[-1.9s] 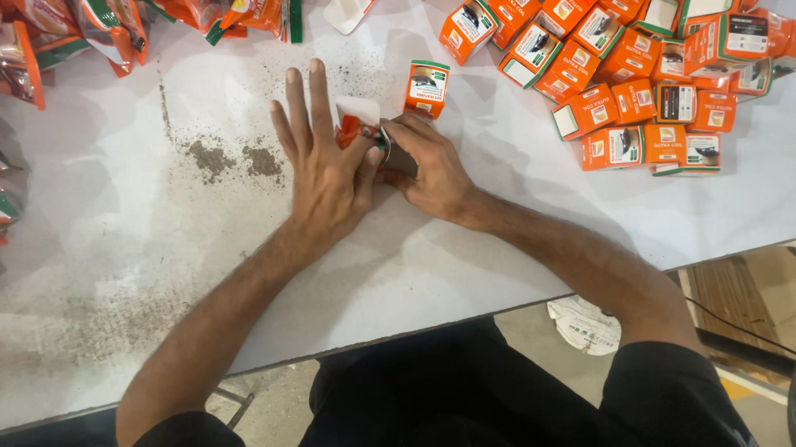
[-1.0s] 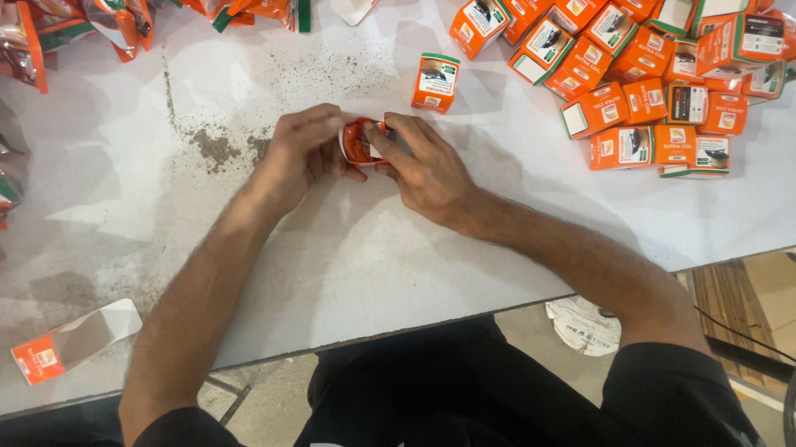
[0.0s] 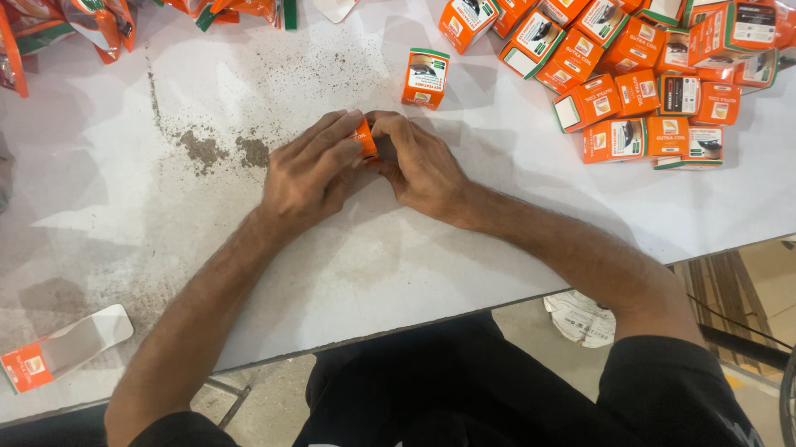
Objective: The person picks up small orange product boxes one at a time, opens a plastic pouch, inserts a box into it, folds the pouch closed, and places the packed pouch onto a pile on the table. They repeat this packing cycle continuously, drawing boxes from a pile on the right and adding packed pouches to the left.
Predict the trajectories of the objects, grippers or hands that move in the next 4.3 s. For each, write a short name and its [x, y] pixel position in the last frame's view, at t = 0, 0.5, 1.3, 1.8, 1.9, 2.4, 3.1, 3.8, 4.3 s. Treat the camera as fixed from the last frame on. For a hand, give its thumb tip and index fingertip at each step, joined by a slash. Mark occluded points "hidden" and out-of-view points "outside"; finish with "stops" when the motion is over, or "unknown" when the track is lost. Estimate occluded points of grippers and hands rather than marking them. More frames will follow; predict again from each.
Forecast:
orange product box: [369, 142] [346, 154] [385, 43] [432, 6] [464, 27] stops
orange product box: [425, 78] [425, 78] [446, 17] outside outside stops
orange product box: [336, 9] [336, 9] [336, 9] outside [387, 37] [399, 95] [409, 119] [423, 102] [414, 63]
orange and green plastic pouch: [251, 11] [251, 11] [251, 11] [251, 11] [251, 11] outside [388, 99] [413, 97] [418, 63]
left hand: [352, 155]/[348, 143] [344, 184]/[337, 163] [287, 46]/outside outside [355, 22]/[371, 12] [296, 7]/outside [392, 140]/[393, 117] [393, 90]/[382, 91] [397, 57]/[404, 52]
right hand: [376, 165]/[376, 130] [362, 177]/[347, 125] [377, 66]/[386, 7] [398, 40]/outside [379, 72]/outside [390, 134]/[392, 81] [392, 155]/[391, 109] [408, 135]/[425, 69] [417, 96]/[420, 54]

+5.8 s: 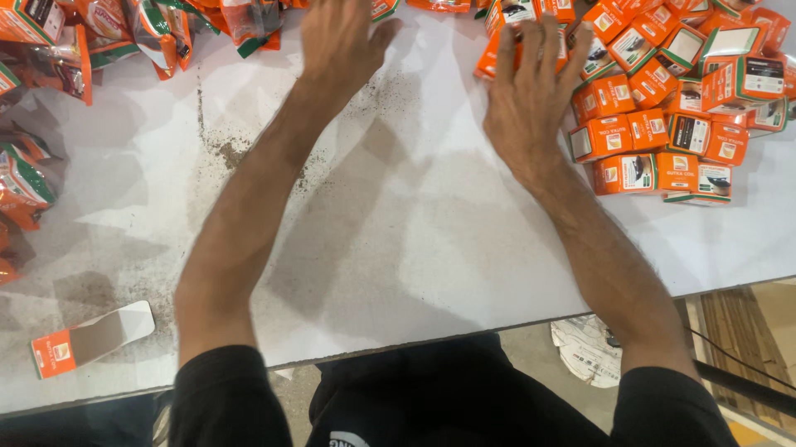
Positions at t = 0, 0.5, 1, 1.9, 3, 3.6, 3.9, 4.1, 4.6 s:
orange product box: [494, 56] [486, 105] stops
orange product box: [512, 16] [501, 39] [501, 39] hidden hidden hidden hidden hidden hidden
orange product box: [535, 77] [523, 129] stops
orange product box: hidden [388, 154] [390, 182] [387, 204] [380, 209] [387, 186] [446, 106] stops
orange product box: hidden hidden hidden hidden [78, 249] [78, 249] [78, 249] [190, 181] [386, 198]
orange product box: hidden hidden hidden [89, 304] [89, 304] [89, 304] [89, 304] [147, 241] [161, 273]
orange and green plastic pouch: [252, 25] [285, 88] [323, 162] [374, 189] hidden hidden hidden hidden hidden
right hand: [482, 87]/[509, 32] [390, 177]/[403, 120] [387, 206]/[398, 166] [382, 220]/[396, 162] [392, 213]/[409, 176] [397, 206]/[396, 154] [419, 163]/[435, 107] [381, 219]/[382, 155] [387, 204]/[399, 161]

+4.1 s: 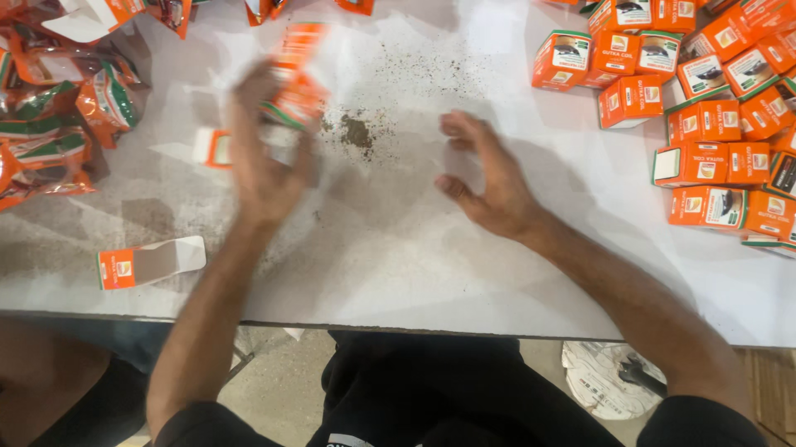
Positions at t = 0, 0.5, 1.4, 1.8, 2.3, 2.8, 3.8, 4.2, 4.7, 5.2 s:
orange product box: [294, 87] [474, 146] [488, 171] [468, 154] [450, 148] [440, 150] [450, 170] [541, 98] stops
orange product box: [226, 148] [226, 187] [226, 187] [226, 187] [226, 187] [226, 187] [226, 187] [228, 193] [436, 184] [426, 180]
orange and green plastic pouch: hidden [259, 2] [459, 163] [448, 148] [439, 147] [428, 153] hidden hidden hidden hidden
orange and green plastic pouch: hidden hidden [290, 20] [290, 20] [290, 20] [290, 20] [290, 20] [290, 20] [300, 34] [355, 141]
left hand: [318, 128]/[280, 82] [256, 15]/outside [454, 174]/[452, 154] [442, 155]/[444, 138] [435, 160]/[440, 139] [433, 139]/[436, 137] [431, 195]/[430, 189] [245, 211]/[212, 155] [288, 73]/[317, 16] [354, 152]/[348, 131]
right hand: [439, 182]/[456, 117] [447, 169]/[473, 126] [448, 188]/[464, 151] [447, 189]/[460, 135] [457, 177]/[449, 133] [434, 176]/[443, 143] [445, 188]/[456, 143] [451, 165]/[454, 125] [424, 205]/[442, 153] [422, 207]/[436, 156]

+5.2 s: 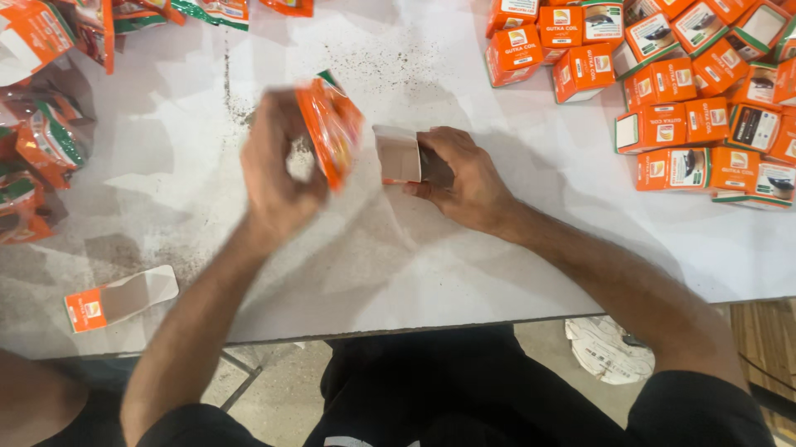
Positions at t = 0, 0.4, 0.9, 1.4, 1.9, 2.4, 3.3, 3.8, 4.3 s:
orange product box: [408, 159] [428, 169] [403, 156] [394, 154] [395, 153] [403, 154] [469, 54] [530, 27] [530, 27]
orange product box: hidden hidden hidden hidden hidden hidden hidden [455, 42] [417, 125]
orange and green plastic pouch: [330, 128] [405, 160] [403, 153] [390, 158] hidden hidden hidden hidden hidden
orange and green plastic pouch: hidden hidden hidden hidden hidden hidden outside outside [369, 50]
left hand: [331, 140]/[321, 118] [411, 181]/[404, 149] [394, 156]/[382, 122] [380, 147]/[392, 146] [375, 137]/[377, 138] [394, 178]/[403, 144] [378, 91]/[372, 67] [427, 44]/[425, 22] unknown
right hand: [408, 188]/[415, 134] [407, 190]/[410, 144] [408, 185]/[418, 121] [407, 177]/[399, 138] [405, 174]/[405, 151] [411, 173]/[418, 141] [453, 81]/[476, 27] [455, 102]/[485, 35] [408, 154]/[421, 95]

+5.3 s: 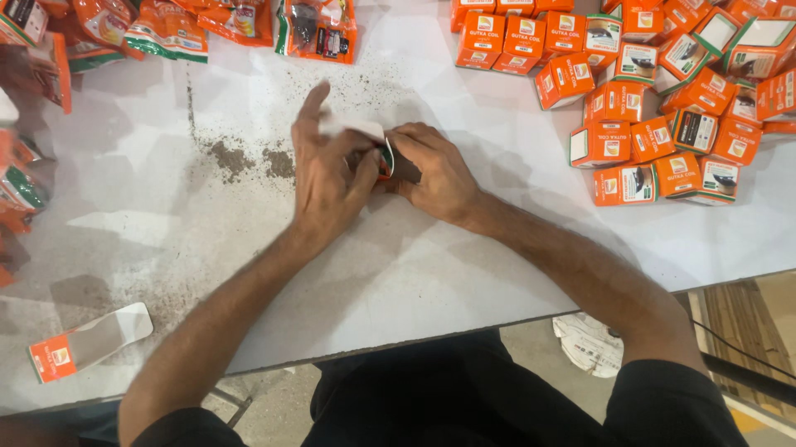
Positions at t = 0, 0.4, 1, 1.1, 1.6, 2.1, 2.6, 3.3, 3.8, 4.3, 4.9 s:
orange product box: [389, 159] [371, 149] [385, 154] [383, 161] [388, 155] [451, 75] stops
orange product box: hidden hidden hidden hidden hidden [251, 38] [349, 67] [391, 138] [392, 143] [372, 138] [374, 137]
orange and green plastic pouch: [316, 30] [316, 30] [316, 30] [316, 30] [316, 30] [316, 30] [316, 30] [325, 82] [376, 135] [363, 132] hidden
left hand: [368, 154]/[362, 141] [368, 146]/[365, 135] [385, 158]/[379, 134] [393, 185]/[384, 150] [383, 190]/[378, 171] [208, 127]/[141, 84] [349, 96]/[316, 36] [327, 109]/[316, 80] [392, 150]/[381, 139] [370, 126]/[368, 121] [368, 125]/[374, 116]
right hand: [380, 188]/[382, 136] [383, 181]/[378, 137] [390, 179]/[395, 146] [396, 178]/[403, 140] [390, 178]/[401, 127] [392, 145]/[413, 82] [397, 156]/[415, 84] [384, 170]/[394, 122] [384, 172]/[387, 122] [379, 169]/[384, 126] [383, 165]/[391, 139]

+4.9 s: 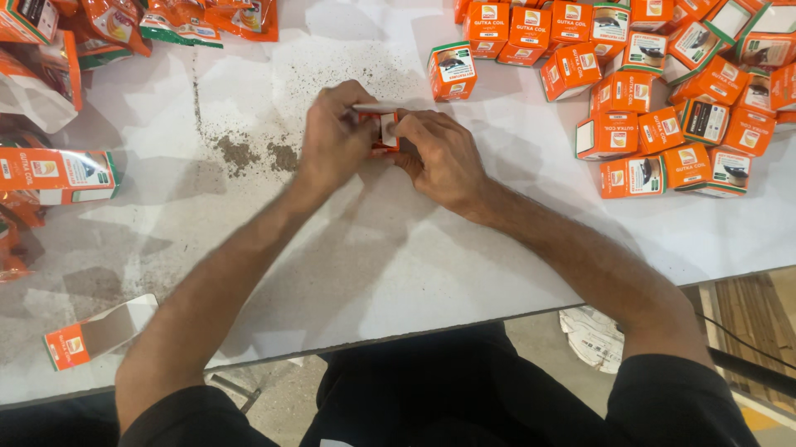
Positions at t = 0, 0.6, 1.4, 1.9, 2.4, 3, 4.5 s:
orange product box: [451, 71] [451, 71] [478, 50] [475, 58] stops
orange product box: [379, 130] [392, 134] [428, 82] [433, 77] stops
orange product box: [58, 175] [58, 175] [247, 155] [385, 140] [367, 147] [400, 164] [379, 159]
orange and green plastic pouch: [180, 21] [180, 21] [180, 21] [180, 21] [217, 28] [375, 169] hidden
left hand: [374, 118]/[380, 109] [382, 156]/[380, 143] [162, 172]/[124, 150] [390, 152]/[385, 99] [227, 31]/outside [380, 187]/[360, 179] [364, 154]/[368, 136]
right hand: [389, 158]/[397, 132] [393, 164]/[395, 98] [395, 128]/[396, 81] [409, 151]/[392, 105] [379, 184]/[378, 104] [384, 187]/[387, 137] [385, 180]/[383, 156]

